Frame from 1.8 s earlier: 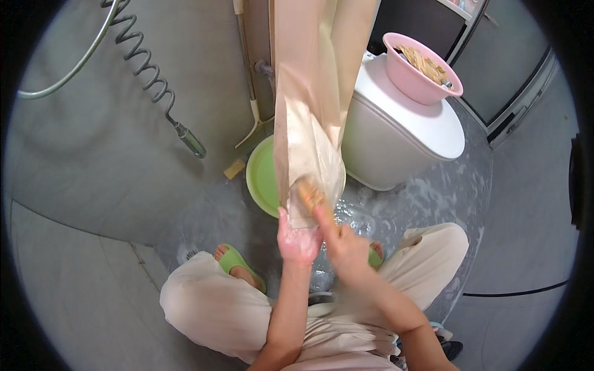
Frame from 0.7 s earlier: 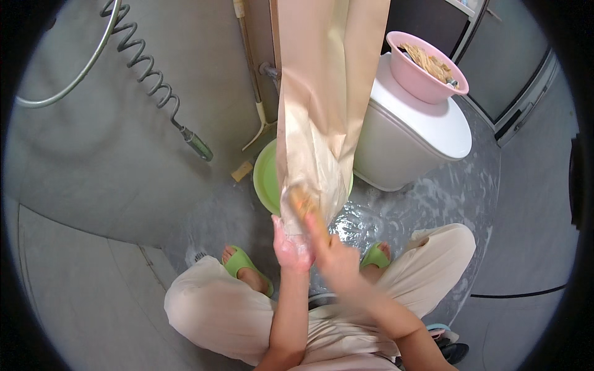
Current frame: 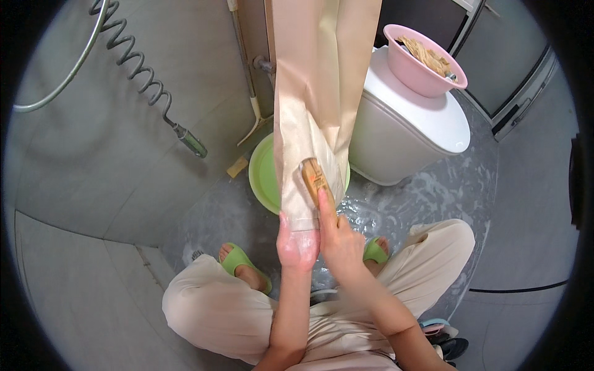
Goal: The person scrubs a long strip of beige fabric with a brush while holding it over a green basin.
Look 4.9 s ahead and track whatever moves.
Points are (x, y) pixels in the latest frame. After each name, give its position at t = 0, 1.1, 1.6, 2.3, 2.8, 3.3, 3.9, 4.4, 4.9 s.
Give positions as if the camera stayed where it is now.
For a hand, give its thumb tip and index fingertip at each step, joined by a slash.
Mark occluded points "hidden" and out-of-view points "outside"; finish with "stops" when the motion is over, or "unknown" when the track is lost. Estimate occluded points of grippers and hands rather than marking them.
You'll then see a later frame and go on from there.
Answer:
wooden scrub brush: (316, 183) (311, 181) (305, 239) (287, 210) (290, 203) (293, 173) (282, 181) (280, 193) (311, 120)
beige fabric curtain: (318, 102) (316, 105) (321, 103) (315, 102) (322, 93) (328, 76) (316, 71) (332, 73) (351, 74)
left hand: (279, 213)/(300, 191) (279, 212)/(298, 190) (276, 216)/(297, 201) (262, 218)/(276, 197) (283, 214)/(277, 205) (287, 209)/(276, 198) (284, 209)/(271, 198) (292, 211)/(279, 200) (295, 208)/(283, 198)
right hand: (326, 228)/(324, 195) (323, 223)/(321, 192) (324, 273)/(311, 249) (323, 231)/(294, 215) (320, 211)/(290, 202) (326, 181)/(294, 178) (315, 175)/(281, 171) (306, 203)/(281, 190) (336, 141)/(310, 121)

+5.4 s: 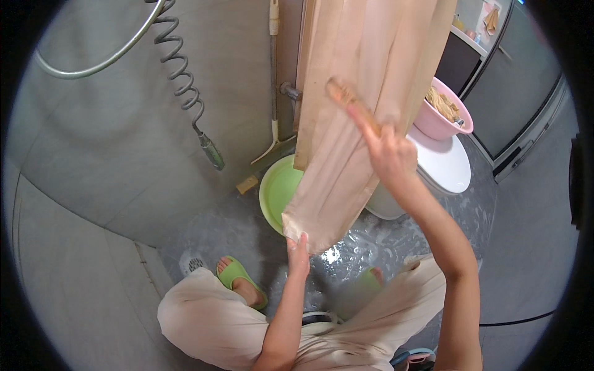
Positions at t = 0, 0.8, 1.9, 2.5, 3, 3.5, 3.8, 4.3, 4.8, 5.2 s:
wooden scrub brush: (350, 103) (358, 103) (328, 200) (318, 214) (335, 172) (381, 63) (321, 201) (306, 226) (352, 87) (310, 201)
beige fabric curtain: (362, 116) (359, 112) (346, 114) (348, 109) (335, 106) (335, 104) (347, 104) (324, 104) (307, 110) (316, 105)
left hand: (305, 234)/(289, 223) (303, 235)/(285, 223) (298, 234)/(280, 223) (301, 232)/(284, 220) (302, 227)/(285, 215) (298, 233)/(279, 221) (300, 225)/(284, 214) (288, 232)/(291, 220) (295, 238)/(293, 229) (290, 233)/(286, 225)
right hand: (378, 137)/(355, 106) (387, 140)/(366, 108) (351, 208)/(327, 196) (343, 223)/(318, 211) (358, 186)/(336, 173) (399, 99)/(381, 72) (335, 221)/(323, 198) (335, 236)/(315, 223) (378, 122)/(358, 90) (336, 213)/(312, 200)

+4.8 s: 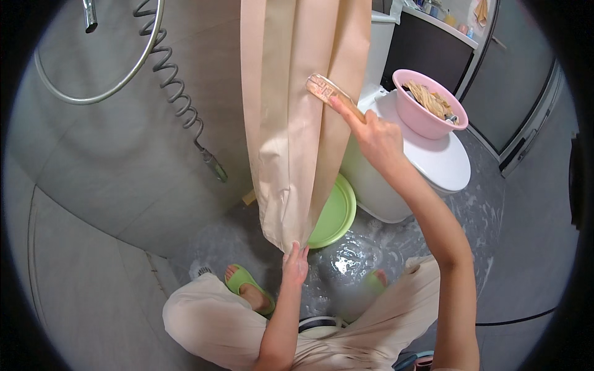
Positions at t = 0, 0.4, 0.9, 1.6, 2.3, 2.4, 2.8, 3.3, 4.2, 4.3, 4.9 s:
wooden scrub brush: (332, 96) (304, 206) (303, 218) (317, 197) (326, 151) (332, 130) (311, 217) (358, 108) (314, 239) (330, 219) (304, 254)
beige fabric curtain: (300, 121) (308, 115) (324, 118) (336, 119) (357, 119) (360, 118) (369, 106) (366, 116) (332, 132) (338, 135) (339, 135)
left hand: (294, 243)/(294, 234) (290, 239)/(287, 231) (290, 231)/(295, 224) (295, 233)/(302, 227) (300, 235)/(307, 230) (300, 236)/(307, 230) (307, 234)/(312, 228) (299, 235)/(305, 228) (293, 238)/(312, 227) (298, 237)/(317, 226) (287, 241)/(305, 233)
right hand: (361, 126)/(336, 98) (331, 217)/(305, 205) (327, 228)/(306, 216) (339, 204)/(316, 194) (357, 165)/(331, 149) (364, 149)/(339, 130) (334, 221)/(315, 209) (383, 139)/(362, 115) (322, 262)/(325, 238) (330, 249)/(335, 224) (314, 275)/(313, 251)

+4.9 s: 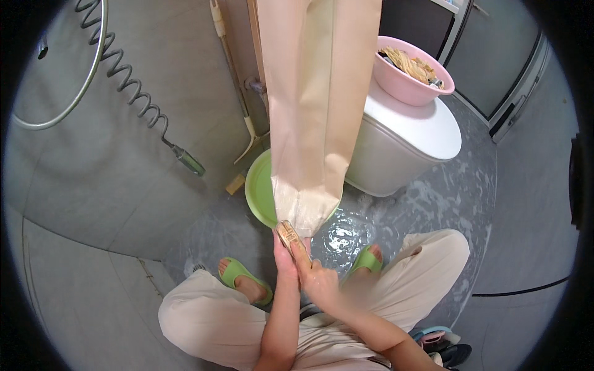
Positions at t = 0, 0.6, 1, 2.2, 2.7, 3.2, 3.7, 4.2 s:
wooden scrub brush: (291, 241) (305, 210) (310, 205) (297, 239) (312, 211) (323, 202) (304, 234) (301, 234)
beige fabric curtain: (316, 111) (304, 114) (309, 117) (296, 109) (296, 117) (305, 110) (298, 106) (305, 110)
left hand: (273, 229)/(291, 218) (273, 227)/(295, 213) (276, 226)/(299, 212) (277, 224)/(294, 213) (285, 224)/(301, 210) (285, 224)/(304, 208) (273, 225)/(288, 208) (276, 227)/(292, 211)
right hand: (305, 263)/(301, 238) (310, 242)/(308, 216) (315, 238)/(317, 210) (314, 264)/(307, 239) (319, 244)/(322, 217) (323, 239)/(329, 213) (317, 264)/(314, 237) (315, 258)/(315, 232)

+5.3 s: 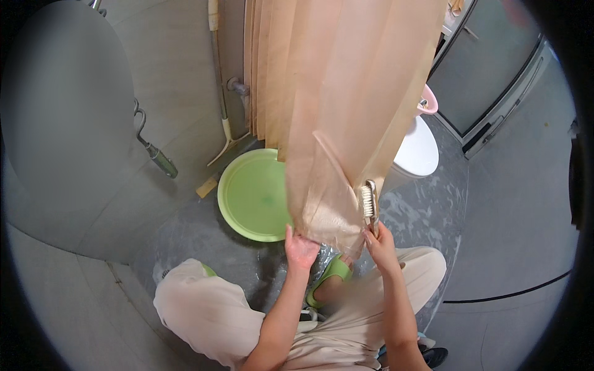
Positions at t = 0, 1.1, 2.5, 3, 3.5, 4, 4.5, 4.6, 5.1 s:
wooden scrub brush: (370, 206) (257, 212) (277, 212) (269, 177) (252, 168) (243, 170) (244, 114) (244, 143) (248, 177)
beige fabric curtain: (346, 121) (290, 113) (295, 98) (281, 92) (284, 83) (275, 83) (310, 83) (317, 80) (329, 74)
left hand: (286, 224)/(304, 214) (243, 231)/(254, 218) (247, 188)/(246, 185) (234, 181)/(246, 176) (233, 188)/(244, 182) (233, 195)/(244, 190) (237, 196)/(244, 191) (238, 190)/(247, 185) (241, 192)/(249, 187)
right hand: (361, 231)/(361, 229) (285, 225)/(260, 215) (293, 227)/(282, 210) (288, 196)/(280, 177) (282, 171)/(258, 161) (274, 172)/(246, 165) (271, 138)/(244, 124) (273, 162)/(248, 148) (274, 185)/(252, 170)

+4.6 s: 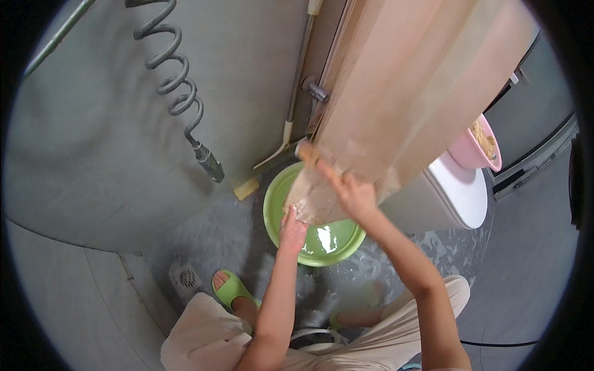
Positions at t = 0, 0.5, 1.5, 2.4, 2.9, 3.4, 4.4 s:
wooden scrub brush: (316, 160) (310, 198) (314, 212) (383, 92) (342, 148) (356, 121) (430, 42)
beige fabric curtain: (399, 104) (412, 100) (391, 94) (392, 88) (393, 80) (382, 65) (388, 69)
left hand: (290, 205)/(299, 200) (292, 207)/(300, 201) (293, 212)/(303, 205) (288, 218)/(291, 210) (286, 218)/(289, 211) (279, 220)/(279, 213) (287, 226)/(286, 219)
right hand: (343, 189)/(322, 169) (335, 211)/(318, 192) (349, 224)/(328, 208) (395, 145)/(381, 114) (377, 166)/(358, 144) (389, 141)/(367, 117) (438, 100)/(427, 58)

